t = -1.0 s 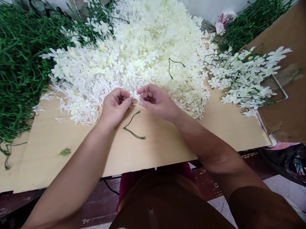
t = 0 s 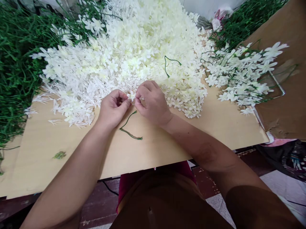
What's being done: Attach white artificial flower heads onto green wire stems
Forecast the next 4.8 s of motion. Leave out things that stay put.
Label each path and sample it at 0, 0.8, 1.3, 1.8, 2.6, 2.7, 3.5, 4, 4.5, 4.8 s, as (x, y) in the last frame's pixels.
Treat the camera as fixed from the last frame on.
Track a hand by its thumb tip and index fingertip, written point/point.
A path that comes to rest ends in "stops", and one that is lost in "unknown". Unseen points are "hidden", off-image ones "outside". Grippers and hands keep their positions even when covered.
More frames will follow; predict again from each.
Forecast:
left hand: (129, 101)/(125, 101) (132, 103)/(127, 102) (133, 102)/(126, 100) (131, 103)/(128, 101) (134, 103)/(127, 101) (136, 103)/(128, 101) (137, 101)/(131, 98) (140, 102)/(131, 100) (139, 101)/(130, 99) (143, 108)/(134, 98)
right hand: (136, 96)/(136, 100) (134, 97)/(132, 98) (136, 95)/(133, 98) (133, 95)/(131, 98) (135, 97)/(131, 99) (135, 97)/(132, 99) (136, 98)/(135, 100) (132, 98)/(135, 100) (133, 102)/(135, 100) (130, 98)/(137, 98)

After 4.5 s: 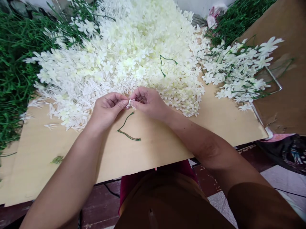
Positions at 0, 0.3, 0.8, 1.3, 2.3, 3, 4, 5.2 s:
bent green wire stem: (121, 132) (121, 132) (121, 132) (121, 132) (123, 132) (116, 128) (116, 128) (112, 130)
white artificial flower head: (130, 103) (130, 100) (126, 101) (122, 103) (132, 97) (135, 101) (133, 106) (133, 108)
left hand: (135, 102)/(127, 100) (140, 108)/(130, 99) (127, 100)/(125, 101) (126, 105)/(120, 102) (133, 119)/(127, 118) (132, 108)/(129, 108) (132, 107)/(127, 111) (134, 107)/(129, 113)
right hand: (129, 103)/(132, 101) (126, 99)/(134, 99) (130, 97)/(131, 103) (130, 102)/(126, 110) (132, 97)/(136, 100) (133, 103)/(139, 99) (127, 110)/(137, 104) (129, 114)/(137, 105)

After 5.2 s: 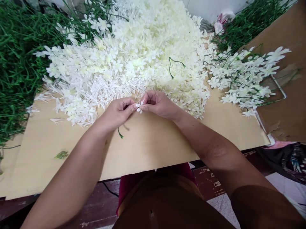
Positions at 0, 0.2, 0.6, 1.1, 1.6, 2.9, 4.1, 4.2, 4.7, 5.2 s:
bent green wire stem: (119, 128) (120, 129) (120, 131) (125, 129) (122, 127) stops
white artificial flower head: hidden hidden hidden hidden hidden (126, 88) (132, 88) (137, 89) (139, 93) (139, 93)
left hand: (141, 106)/(135, 112) (142, 107)/(139, 115) (144, 110)/(134, 120) (142, 113)/(136, 121) (130, 107)/(129, 108) (123, 82)/(123, 84) (130, 90)/(128, 89) (136, 92)/(132, 91) (145, 90)/(136, 91) (146, 91)/(137, 90)
right hand: (137, 113)/(144, 105) (138, 113)/(144, 106) (135, 118)/(143, 110) (148, 102)/(152, 97) (151, 102)/(146, 106) (146, 93)/(150, 93) (138, 93)/(144, 94) (140, 91)/(145, 91) (141, 92)/(144, 93) (143, 92)/(144, 96)

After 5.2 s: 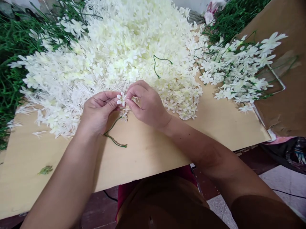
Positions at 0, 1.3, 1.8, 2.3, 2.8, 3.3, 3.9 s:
bent green wire stem: (108, 135) (108, 135) (116, 143) (93, 120) (124, 120) (123, 121) (122, 124)
white artificial flower head: (125, 114) (125, 114) (125, 114) (120, 101) (141, 120) (140, 122) (139, 126)
white artificial flower head: (121, 99) (123, 100) (129, 98) (134, 92) (129, 99) (128, 99) (128, 102)
left hand: (126, 96)/(119, 95) (130, 102)/(121, 95) (113, 143)/(120, 143) (91, 105)/(85, 104) (128, 98)/(122, 107) (128, 97)/(122, 107) (130, 100)/(124, 111)
right hand: (127, 97)/(128, 100) (113, 102)/(124, 100) (116, 102)/(128, 101) (123, 94)/(134, 93) (124, 101)/(131, 99) (123, 101)/(133, 100) (120, 108)/(133, 101)

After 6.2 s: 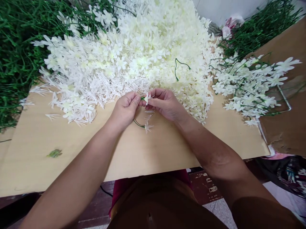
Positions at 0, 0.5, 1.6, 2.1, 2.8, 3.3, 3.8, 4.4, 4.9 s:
white artificial flower head: (148, 98) (147, 98) (146, 99) (148, 97) (145, 101) (146, 102) (145, 101) (146, 100) (144, 103)
left hand: (148, 93)/(140, 104) (150, 94)/(143, 105) (147, 101)/(142, 104) (144, 101)/(135, 110) (148, 101)/(138, 111) (150, 103)/(139, 113) (152, 102)/(139, 113) (150, 98)/(139, 111) (150, 101)/(137, 112)
right hand: (143, 104)/(147, 98) (143, 101)/(150, 100) (141, 104)/(146, 101) (144, 100)/(154, 101) (142, 107)/(151, 103) (143, 106)/(151, 104) (142, 106)/(151, 104) (140, 104)/(152, 102) (137, 109)/(150, 106)

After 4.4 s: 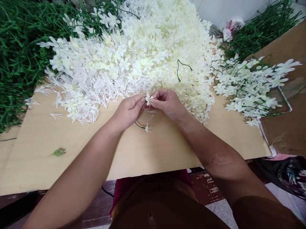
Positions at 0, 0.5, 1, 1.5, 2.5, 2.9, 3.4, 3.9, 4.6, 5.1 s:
bent green wire stem: (136, 121) (136, 122) (138, 104) (243, 64) hidden hidden hidden hidden hidden hidden
white artificial flower head: (149, 100) (147, 103) (161, 91) (225, 60) hidden hidden hidden hidden hidden hidden
bent green wire stem: hidden hidden hidden hidden (136, 108) (131, 117) (135, 128) (132, 128) stops
small white flower stamen: (152, 113) (152, 113) (152, 113) (152, 113) (152, 113) (152, 114) (160, 94) (171, 90) (145, 97) (139, 95)
left hand: (153, 98)/(142, 111) (154, 101)/(140, 112) (142, 86)/(144, 104) (148, 98)/(149, 107) (138, 83)/(138, 92) (136, 89)/(134, 98) (145, 114)/(144, 117) (145, 104)/(141, 112) (150, 98)/(145, 98) (140, 94)/(136, 92)
right hand: (143, 104)/(154, 102) (141, 109)/(153, 106) (150, 96)/(163, 93) (230, 63)/(226, 58) (149, 105)/(149, 111) (153, 115)/(152, 113) (163, 96)/(163, 96) (167, 86)/(163, 89) (147, 93)/(148, 92) (167, 77)/(165, 79)

